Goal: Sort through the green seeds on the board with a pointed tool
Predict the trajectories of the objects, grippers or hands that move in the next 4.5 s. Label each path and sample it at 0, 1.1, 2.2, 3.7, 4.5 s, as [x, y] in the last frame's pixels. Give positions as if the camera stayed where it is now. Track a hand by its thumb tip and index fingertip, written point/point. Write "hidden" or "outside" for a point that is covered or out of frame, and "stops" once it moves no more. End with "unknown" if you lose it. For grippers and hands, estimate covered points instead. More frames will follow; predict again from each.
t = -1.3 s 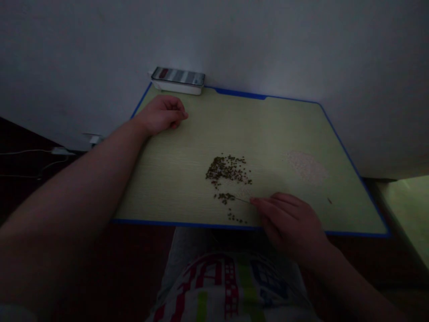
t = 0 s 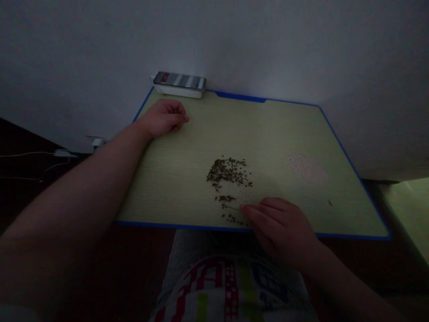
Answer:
small pointed metal tool: [234, 208] [249, 206] [252, 201] [237, 216] [241, 206]
green seeds: [227, 176] [235, 173] [233, 176] stops
right hand: [253, 216]/[240, 211] [271, 211]/[256, 203] [270, 209]/[257, 200] [254, 224]/[241, 217] [260, 215]/[245, 207]

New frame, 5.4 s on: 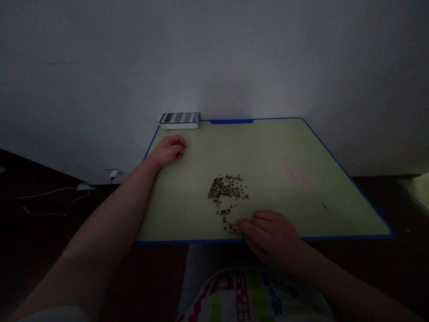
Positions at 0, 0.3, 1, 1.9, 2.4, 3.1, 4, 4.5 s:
small pointed metal tool: [232, 224] [236, 217] [231, 226] [230, 220] [230, 220] [231, 219] [228, 222] [226, 223]
right hand: [247, 230]/[235, 226] [252, 224]/[242, 218] [246, 232]/[234, 226] [245, 227]/[235, 222] [243, 228]/[233, 222] [246, 227]/[236, 222] [242, 229]/[232, 225] [237, 225]/[227, 226]

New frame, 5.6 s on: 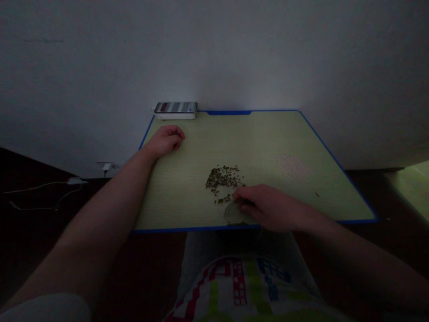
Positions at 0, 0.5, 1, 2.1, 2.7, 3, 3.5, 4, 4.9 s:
small pointed metal tool: [231, 208] [231, 219] [235, 213] [242, 196] [225, 197] [226, 216] [240, 204] [233, 216] [233, 212]
right hand: [243, 206]/[238, 211] [244, 217]/[241, 222] [254, 221]/[239, 214] [258, 209]/[245, 204] [239, 210]/[227, 203] [241, 227]/[229, 222] [257, 215]/[240, 210] [251, 228]/[238, 225] [247, 221]/[237, 217]

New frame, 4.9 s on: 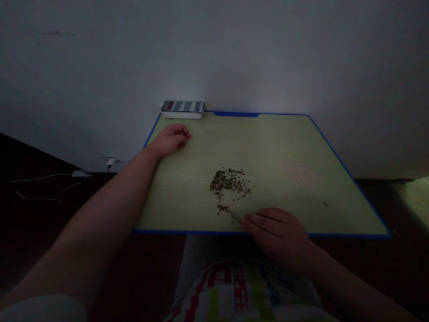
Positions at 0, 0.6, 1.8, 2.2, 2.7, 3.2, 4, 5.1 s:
small pointed metal tool: [238, 218] [230, 218] [235, 228] [234, 225] [231, 227] [243, 225] [235, 228] [220, 217]
right hand: [252, 228]/[241, 223] [245, 228]/[234, 223] [249, 240]/[238, 235] [249, 236]/[239, 232] [245, 237]/[233, 233] [260, 235]/[249, 233] [250, 237]/[241, 236] [233, 227]/[224, 224]

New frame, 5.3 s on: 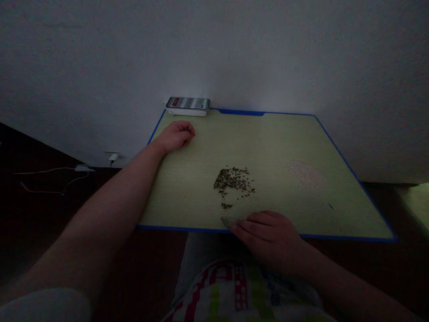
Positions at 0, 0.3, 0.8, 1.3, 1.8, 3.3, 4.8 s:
small pointed metal tool: [228, 223] [222, 217] [256, 205] [254, 210] [247, 214] [235, 226] [222, 217]
right hand: [242, 233]/[232, 230] [234, 232]/[224, 225] [272, 218]/[261, 212] [272, 223]/[255, 216] [267, 224]/[254, 219] [254, 233]/[241, 231] [234, 229]/[224, 222]

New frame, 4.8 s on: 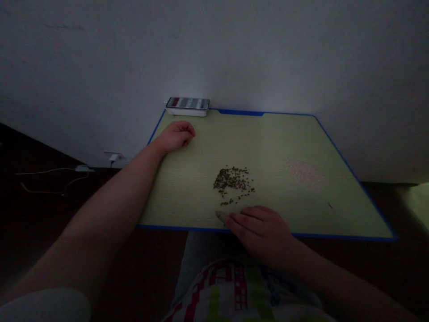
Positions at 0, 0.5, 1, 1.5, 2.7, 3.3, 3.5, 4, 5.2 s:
small pointed metal tool: [222, 216] [247, 200] [224, 222] [258, 196] [252, 211] [252, 221] [251, 221] [250, 221] [244, 216]
right hand: [234, 228]/[224, 222] [263, 215]/[250, 208] [239, 239]/[228, 231] [270, 209]/[261, 202] [272, 222]/[257, 215] [273, 232]/[259, 226] [273, 233]/[255, 228] [270, 230]/[252, 223] [264, 226]/[250, 222]

